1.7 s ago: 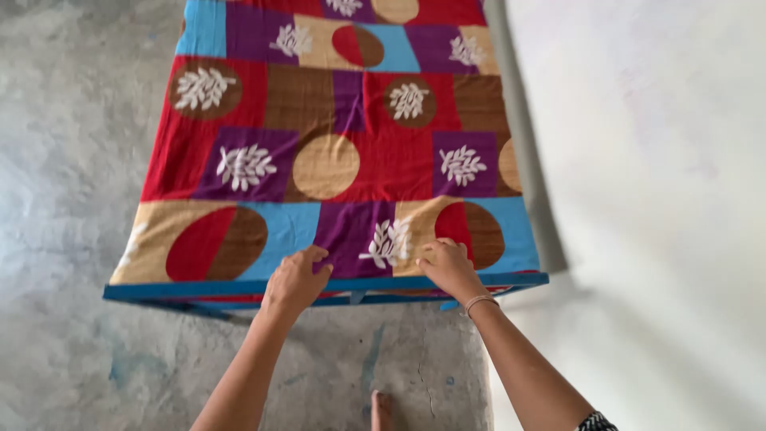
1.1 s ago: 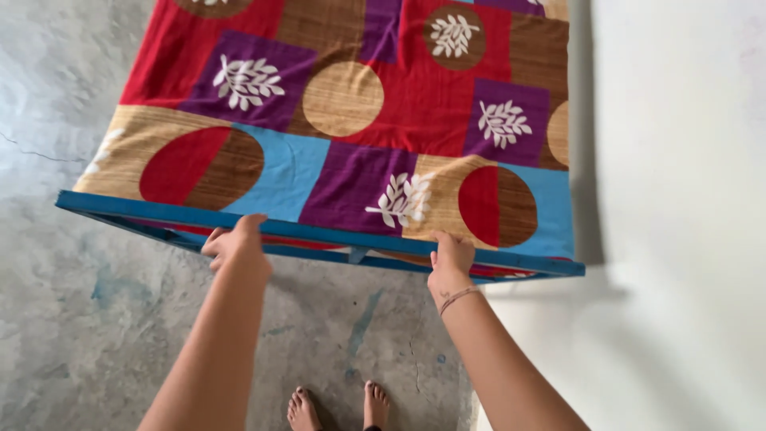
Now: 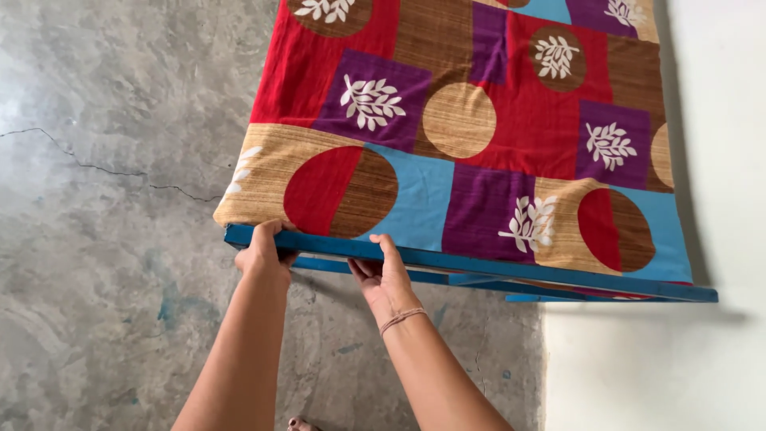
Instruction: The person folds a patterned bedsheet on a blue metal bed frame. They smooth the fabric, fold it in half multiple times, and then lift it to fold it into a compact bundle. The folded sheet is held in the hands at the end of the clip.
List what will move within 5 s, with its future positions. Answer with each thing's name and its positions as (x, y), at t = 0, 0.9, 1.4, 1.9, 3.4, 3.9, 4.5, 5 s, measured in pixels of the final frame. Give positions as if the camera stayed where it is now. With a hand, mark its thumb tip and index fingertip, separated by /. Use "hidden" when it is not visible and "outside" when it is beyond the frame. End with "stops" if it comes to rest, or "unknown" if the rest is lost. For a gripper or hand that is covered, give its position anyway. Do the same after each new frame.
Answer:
multicolored patterned bedsheet: (469, 129) (463, 127) (458, 125) (460, 125) (467, 130) (445, 131) (455, 133) (459, 119)
left hand: (280, 225)/(276, 227) (267, 226)/(256, 225) (267, 219)/(282, 223) (318, 215)/(318, 222) (345, 237)/(368, 256) (449, 238)/(436, 252) (450, 246)/(443, 255) (450, 239)/(444, 238)
right hand: (374, 235)/(373, 242) (355, 235)/(365, 242) (359, 232)/(365, 242) (393, 226)/(393, 233) (469, 251)/(461, 268) (515, 254)/(509, 259) (515, 262)/(512, 263) (513, 255)/(513, 259)

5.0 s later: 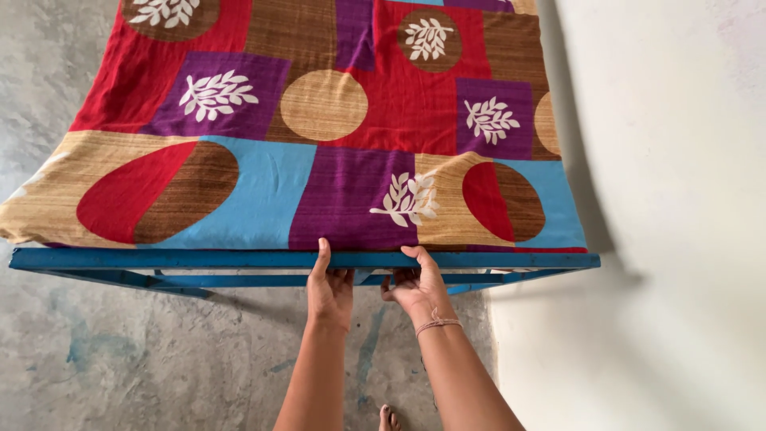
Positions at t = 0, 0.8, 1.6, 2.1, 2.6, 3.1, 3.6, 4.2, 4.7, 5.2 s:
multicolored patterned bedsheet: (335, 122) (345, 119) (357, 122) (362, 122) (370, 121) (377, 115) (381, 110) (383, 89) (372, 81) (377, 60)
left hand: (325, 241)/(334, 240) (332, 247)/(348, 262) (433, 244)/(423, 249) (430, 240)/(420, 246) (440, 244)/(430, 243) (431, 214)/(437, 228) (421, 216)/(424, 229) (416, 209)/(419, 221) (404, 215)/(404, 235) (391, 221)/(381, 242)
right hand: (406, 246)/(411, 250) (467, 253)/(451, 265) (503, 247)/(501, 252) (500, 247)/(501, 246) (513, 249)/(516, 251) (554, 235)/(552, 242) (547, 238)/(550, 242) (579, 235)/(577, 235) (561, 241)/(558, 236) (547, 214)/(566, 215)

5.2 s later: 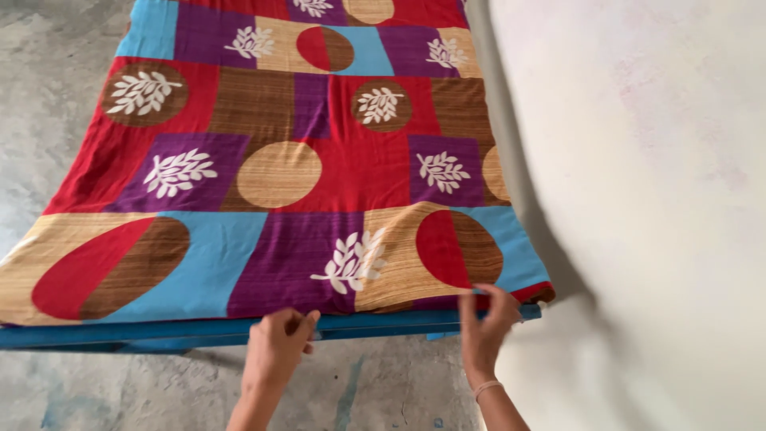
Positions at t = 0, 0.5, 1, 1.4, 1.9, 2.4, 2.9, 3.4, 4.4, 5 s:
multicolored patterned bedsheet: (299, 168) (282, 166) (277, 163) (275, 163) (274, 166) (271, 167) (282, 169) (271, 159) (276, 164) (298, 171)
left hand: (319, 313)/(313, 333) (276, 308)/(264, 275) (272, 281)/(260, 281) (273, 263)/(261, 264) (227, 263)/(219, 258) (228, 249)/(220, 244) (185, 288)/(177, 276) (169, 202)/(162, 195) (51, 197)/(37, 190) (60, 271)/(49, 265)
right hand: (474, 293)/(495, 292) (383, 313)/(394, 288) (400, 294)/(402, 291) (392, 268)/(399, 272) (385, 255)/(396, 261) (342, 256)/(349, 252) (350, 247)/(359, 257) (266, 268)/(292, 224) (271, 261)/(297, 244) (293, 231)/(301, 240)

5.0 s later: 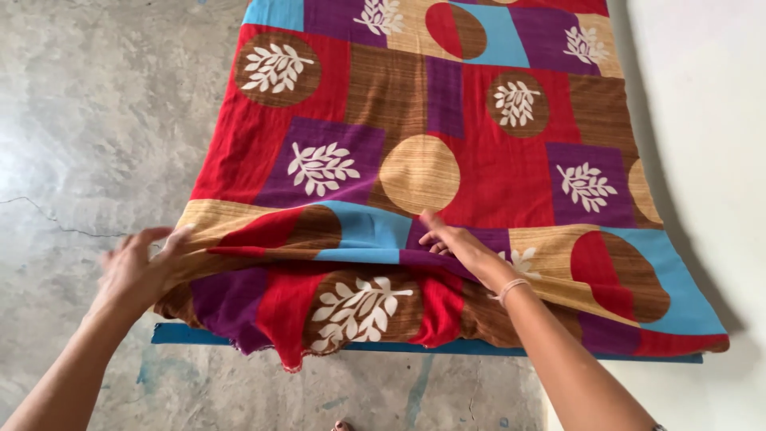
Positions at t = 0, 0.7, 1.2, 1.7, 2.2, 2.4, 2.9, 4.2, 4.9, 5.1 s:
multicolored patterned bedsheet: (429, 175) (425, 170) (437, 165) (436, 166) (442, 169) (439, 174) (437, 181) (452, 173) (475, 172) (468, 167)
left hand: (190, 252)/(173, 242) (108, 207)/(114, 240) (162, 165)/(157, 177) (216, 260)/(208, 228) (224, 211)/(221, 184) (317, 225)/(300, 184) (385, 254)/(376, 247) (493, 241)/(497, 219) (596, 278)/(583, 204) (591, 263)/(591, 233)
right hand: (420, 237)/(416, 244) (352, 240)/(375, 239) (313, 247)/(319, 236) (362, 178)/(368, 187) (398, 246)/(412, 248) (414, 217)/(432, 227) (437, 250)/(457, 236) (569, 337)/(572, 296) (618, 231)/(603, 231) (619, 253)/(603, 237)

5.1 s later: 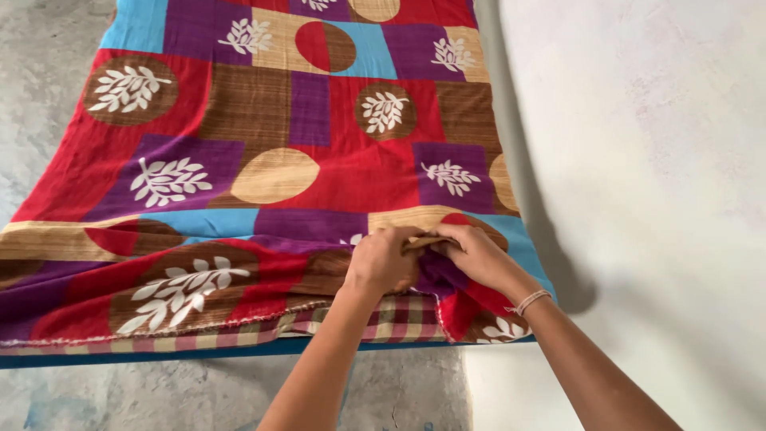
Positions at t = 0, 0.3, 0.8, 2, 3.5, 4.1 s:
multicolored patterned bedsheet: (287, 175) (289, 171) (293, 166) (307, 156) (307, 140) (351, 100)
left hand: (420, 257)/(423, 228) (391, 238)/(392, 224) (397, 239)/(408, 226) (470, 268)/(452, 208) (429, 169)/(426, 164) (449, 133)/(441, 138)
right hand: (439, 245)/(428, 230) (471, 229)/(472, 236) (530, 272)/(535, 295) (519, 194)/(520, 218) (510, 205)/(512, 222) (518, 121)/(513, 133)

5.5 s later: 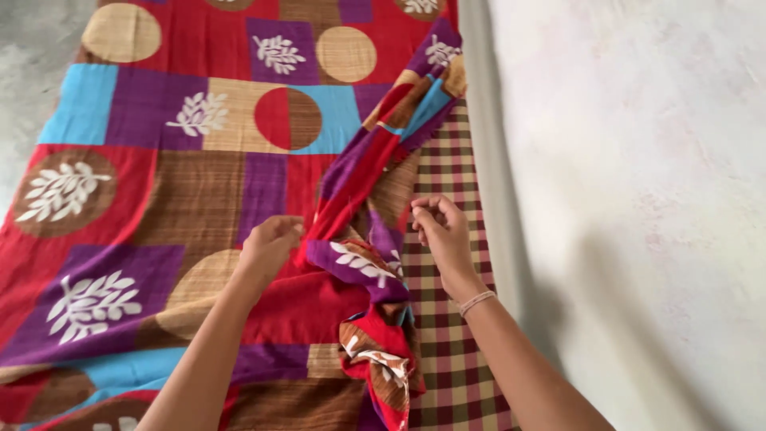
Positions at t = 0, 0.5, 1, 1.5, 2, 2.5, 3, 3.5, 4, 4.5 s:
multicolored patterned bedsheet: (233, 204) (231, 248) (206, 226) (174, 195) (188, 189) (191, 179) (158, 170) (127, 166) (120, 162) (171, 155)
left hand: (298, 228)/(295, 220) (230, 282)/(239, 273) (90, 306)/(103, 294) outside (4, 346)/(16, 349) outside outside outside outside outside
right hand: (416, 209)/(412, 209) (355, 318)/(345, 326) (231, 225)/(238, 192) outside/(27, 398) outside outside/(0, 312) outside outside outside outside

